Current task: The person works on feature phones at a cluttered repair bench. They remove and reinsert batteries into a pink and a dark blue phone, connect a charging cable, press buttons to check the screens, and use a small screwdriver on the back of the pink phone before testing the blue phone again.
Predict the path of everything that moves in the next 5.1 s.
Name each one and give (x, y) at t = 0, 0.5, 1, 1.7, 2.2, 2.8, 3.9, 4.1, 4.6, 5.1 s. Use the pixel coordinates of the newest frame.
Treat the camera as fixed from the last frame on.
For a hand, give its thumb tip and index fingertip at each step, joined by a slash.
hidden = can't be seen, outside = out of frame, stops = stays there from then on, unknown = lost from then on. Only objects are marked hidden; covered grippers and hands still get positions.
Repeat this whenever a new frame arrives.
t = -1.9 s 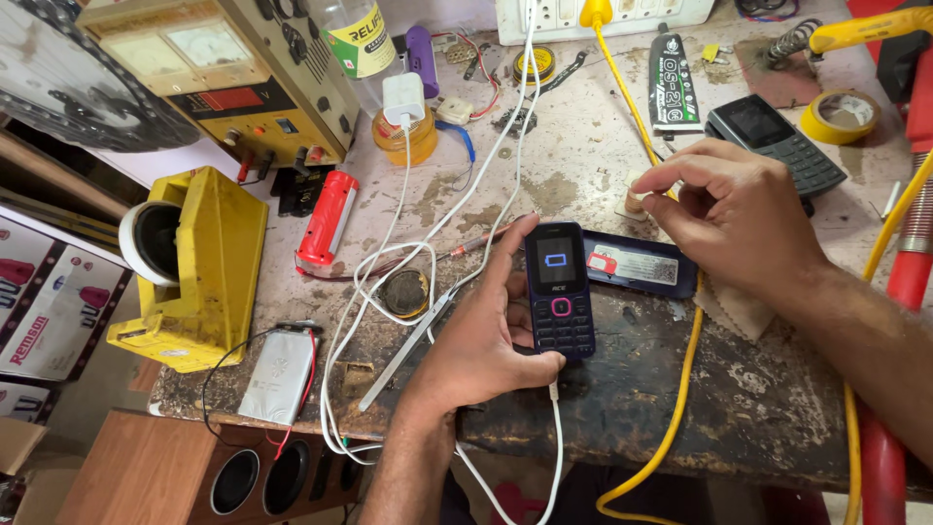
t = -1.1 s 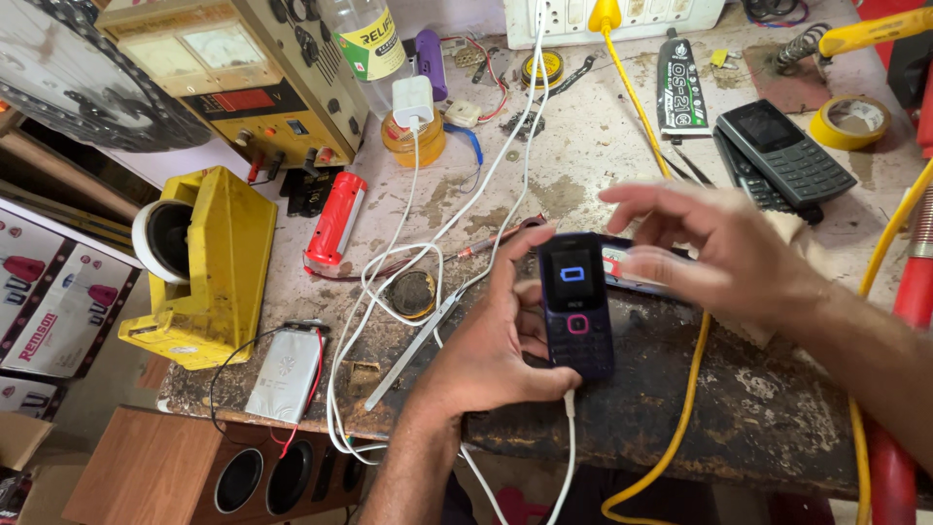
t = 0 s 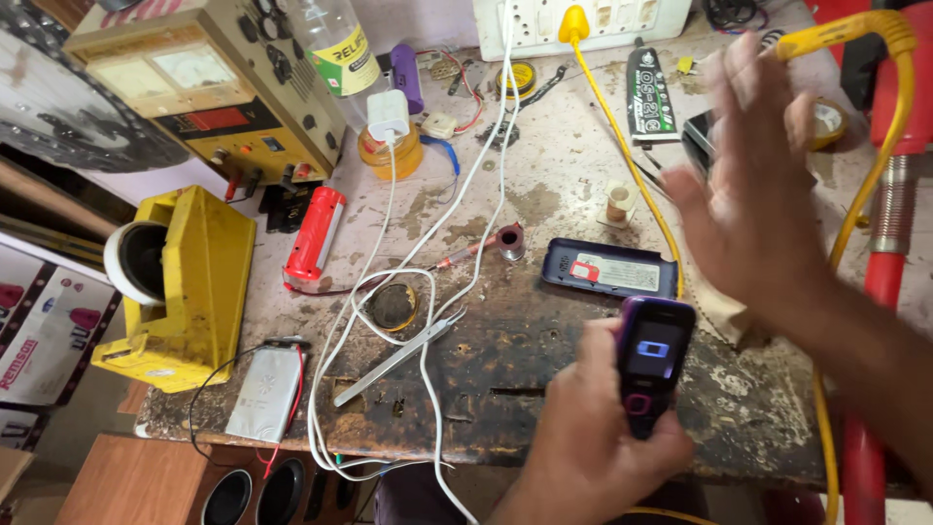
pink feature phone with dark front: (650, 365) (578, 343) (593, 355) (594, 392) (594, 409) (595, 389) (588, 389) (603, 395) (602, 400) (588, 408)
white charging cable: (539, 466) (529, 487) hidden hidden hidden hidden outside outside outside outside
left hand: (667, 409)/(631, 333) (613, 364)/(580, 316) (605, 381)/(581, 349) (594, 417)/(580, 379) (592, 428)/(574, 394) (588, 400)/(567, 380) (606, 418)/(589, 372) (615, 424)/(597, 377) (614, 429)/(596, 379) (603, 433)/(589, 380)
right hand: (665, 168)/(698, 64) (624, 247)/(611, 258) (627, 339)/(603, 312) (639, 390)/(619, 358) (641, 408)/(617, 373) (627, 385)/(603, 350) (579, 387)/(562, 328) (595, 334)/(584, 317) (599, 333)/(588, 323) (617, 331)/(580, 332)

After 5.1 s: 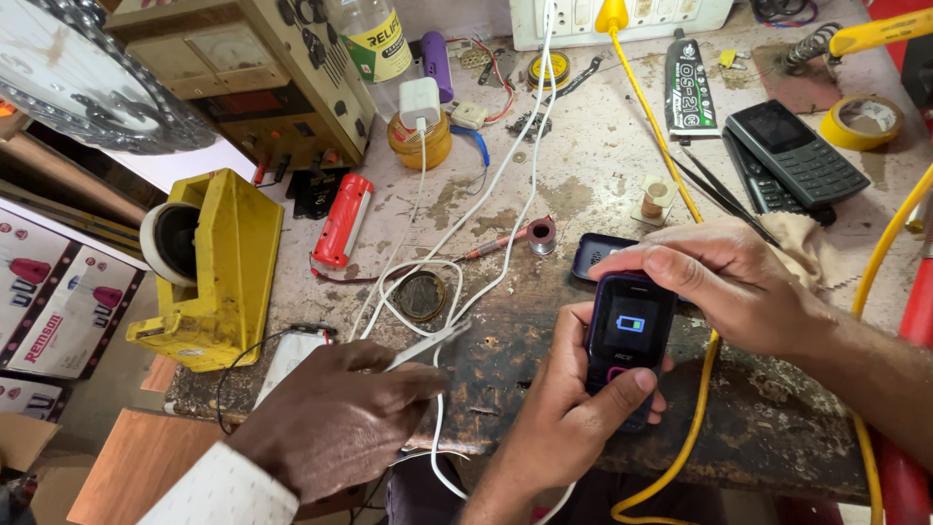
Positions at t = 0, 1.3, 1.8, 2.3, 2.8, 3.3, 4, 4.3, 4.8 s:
pink feature phone with dark front: (627, 350) (616, 339) (603, 333) (606, 359) (595, 381) (597, 363) (544, 354) (519, 348) (545, 330)
red phone battery: hidden hidden hidden hidden hidden hidden hidden (537, 366) (553, 355)
white charging cable: (561, 503) (560, 494) (570, 481) (579, 477) (588, 472) (598, 467) (570, 473) (589, 458) (582, 446)
left hand: (648, 372)/(624, 322) (635, 363)/(604, 296) (619, 361)/(588, 281) (603, 376)/(603, 341) (578, 403)/(606, 328) (586, 374)/(605, 303) (535, 334)/(554, 325) (495, 326)/(542, 321) (513, 314)/(571, 275)
right hand: (653, 265)/(609, 274) (651, 241)/(623, 253) (644, 265)/(615, 249) (653, 298)/(633, 269) (648, 385)/(620, 311) (634, 340)/(602, 286) (649, 229)/(636, 211) (637, 256)/(617, 238) (621, 277)/(592, 248)

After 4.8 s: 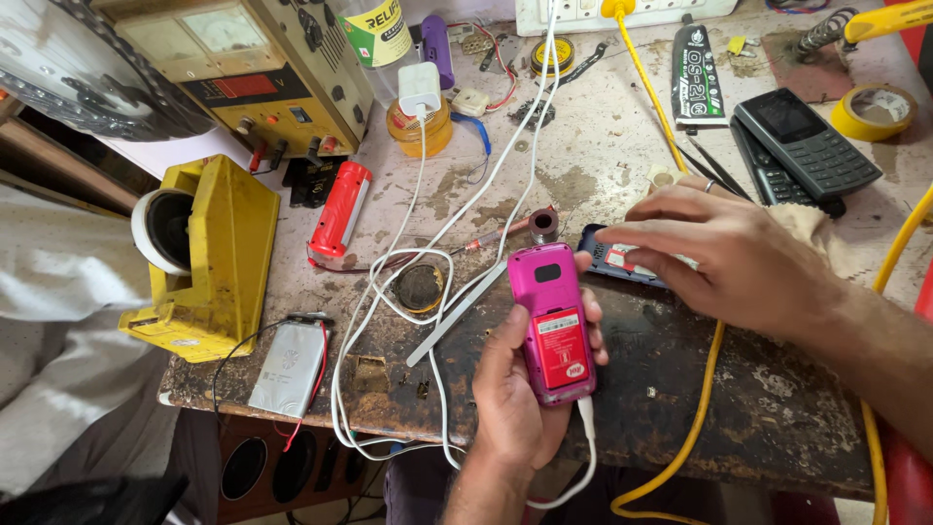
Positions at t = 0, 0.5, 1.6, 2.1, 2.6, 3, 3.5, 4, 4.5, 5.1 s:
pink feature phone with dark front: (553, 324) (554, 324) (564, 332) (574, 346) (552, 324) (524, 324) (523, 318) (526, 307) (539, 308) (538, 307)
red phone battery: (561, 349) (571, 345) (574, 354) (590, 372) (684, 278) (621, 354) stops
red and white SIM card: (621, 258) (621, 258) (621, 258) (621, 258) (621, 258) (621, 258) (619, 252) (602, 254) (568, 312) (574, 296)
black tweezers: (714, 171) (714, 171) (618, 298) (633, 307) (746, 221) (685, 259) (670, 239) (655, 218) (620, 276) (620, 317)
white charging cable: (592, 442) (600, 440) (597, 461) (605, 474) (606, 442) (610, 429) (609, 423) (622, 395) (633, 394) (632, 401)
left hand: (519, 307)/(578, 267) (533, 315)/(563, 272) (532, 307)/(569, 257) (565, 303)/(590, 256) (514, 288)/(553, 258) (522, 309)/(510, 258) (510, 308)/(505, 257) (506, 303)/(505, 248) (524, 334)/(528, 254) (521, 331)/(537, 256)
right hand: (629, 268)/(600, 239) (602, 371)/(588, 275) (652, 283)/(605, 277) (658, 296)/(583, 291) (664, 281)/(642, 279) (640, 282)/(628, 254) (620, 262)/(634, 243) (617, 266)/(610, 251) (591, 320)/(584, 303) (599, 306)/(580, 289)

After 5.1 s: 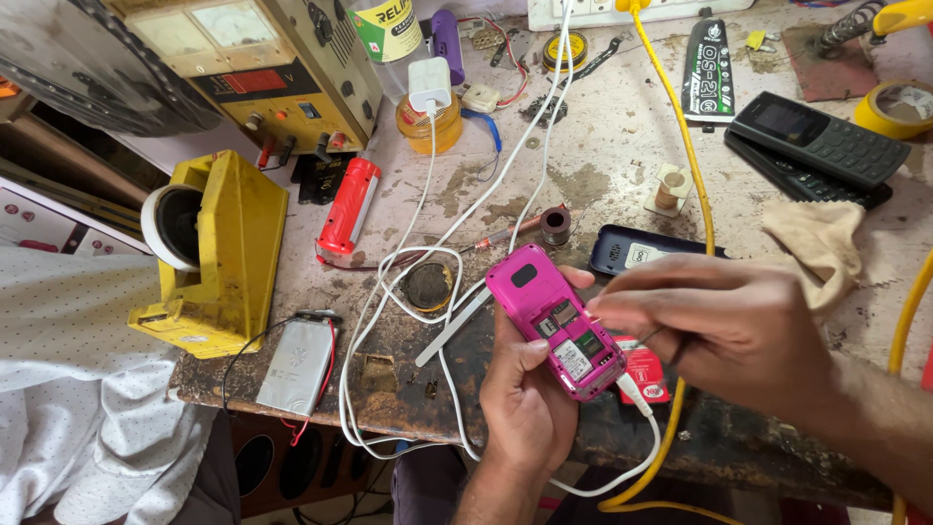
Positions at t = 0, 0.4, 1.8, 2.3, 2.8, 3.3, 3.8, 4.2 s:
red and white SIM card: (593, 312) (578, 328) (575, 326) (579, 329) (582, 332) hidden hidden hidden
black tweezers: (648, 345) (649, 381) (626, 370) (642, 389) (642, 363) (637, 377) (646, 346) (765, 152)
left hand: (538, 345)/(554, 268) (539, 346)/(551, 271) (570, 326)/(555, 271) (576, 322)/(548, 274) (570, 332)/(547, 274) (574, 327)/(548, 276) (579, 331)/(562, 271) (588, 324)/(548, 273)
right hand: (619, 322)/(599, 305) (620, 356)/(605, 338) (618, 358)/(592, 330) (613, 369)/(603, 347) (616, 368)/(602, 340) (620, 372)/(604, 339) (614, 353)/(631, 324) (702, 200)/(693, 210)

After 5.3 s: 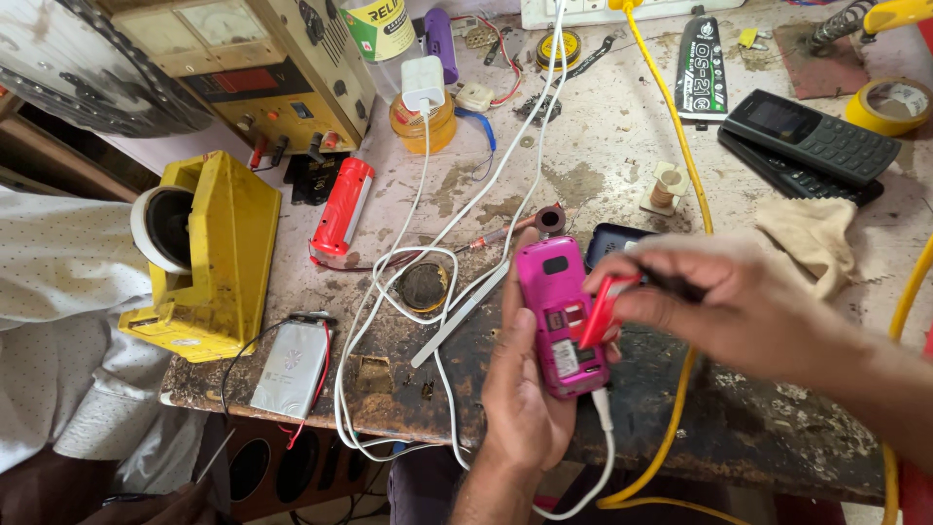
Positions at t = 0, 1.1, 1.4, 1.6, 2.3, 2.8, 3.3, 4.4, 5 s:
pink feature phone with dark front: (563, 316) (576, 321) (577, 308) (577, 326) (576, 324) (578, 356) (579, 364) (589, 354) (589, 354)
red phone battery: (602, 311) (589, 348) (586, 336) (576, 350) hidden hidden hidden (589, 351) (589, 351)
dark blue phone back cover: (621, 242) (621, 242) (621, 242) (621, 242) (621, 242) (646, 256) (651, 220) (672, 199) (675, 206)
black tweezers: (668, 280) (737, 187) (749, 171) (731, 178) stops
small copper-pink screwdriver: (499, 233) (499, 233) (499, 233) (499, 233) (499, 233) (499, 233) (499, 233) (519, 224) (536, 211)
white charging cable: (609, 435) (612, 453) (564, 469) (411, 463) (463, 321) (446, 355) (484, 337) stops
left hand: (517, 306)/(528, 236) (587, 305)/(573, 263) (627, 338)/(550, 263) (590, 363)/(554, 279) (618, 370)/(601, 288) (626, 396)/(606, 323) (624, 407)/(609, 335) (506, 240)/(499, 225) (527, 233)/(529, 211)
right hand: (620, 312)/(599, 280) (794, 161)/(783, 117) (749, 204)/(762, 158) (716, 196)/(732, 159) (723, 274)/(725, 234) (678, 273)/(666, 232) (678, 224)/(703, 161) (680, 210)/(685, 197) (665, 231)/(671, 218)

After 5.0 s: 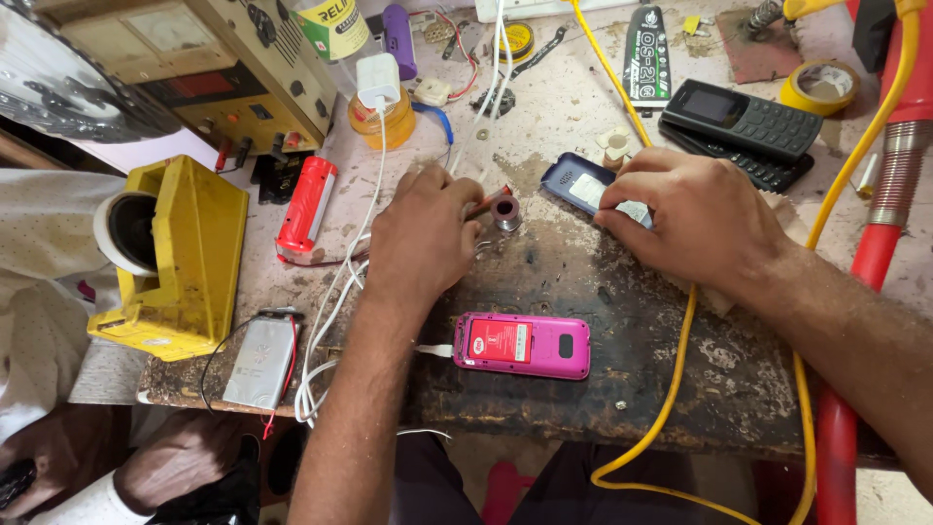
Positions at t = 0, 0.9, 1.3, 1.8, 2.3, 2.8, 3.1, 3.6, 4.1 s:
pink feature phone with dark front: (522, 346) (522, 346) (522, 346) (522, 346) (522, 346) (522, 346) (522, 346) (539, 335) (538, 328)
small copper-pink screwdriver: (485, 203) (616, 171) (606, 178) (615, 187) (643, 179) (580, 262) (601, 274) (594, 271) hidden
left hand: (475, 225)/(476, 204) (535, 271)/(532, 252) (536, 278)/(541, 268) (549, 255)/(537, 258) (568, 277)/(562, 257) (553, 292)/(557, 269) (563, 324)/(580, 300) (555, 318)/(572, 295) (551, 315)/(563, 289)
right hand: (601, 218)/(608, 205) (599, 218)/(632, 86) (586, 222)/(602, 119) (590, 226)/(636, 102) (605, 237)/(674, 107) (579, 287)/(570, 229) (591, 310)/(569, 250) (585, 304)/(563, 254) (579, 318)/(549, 263)

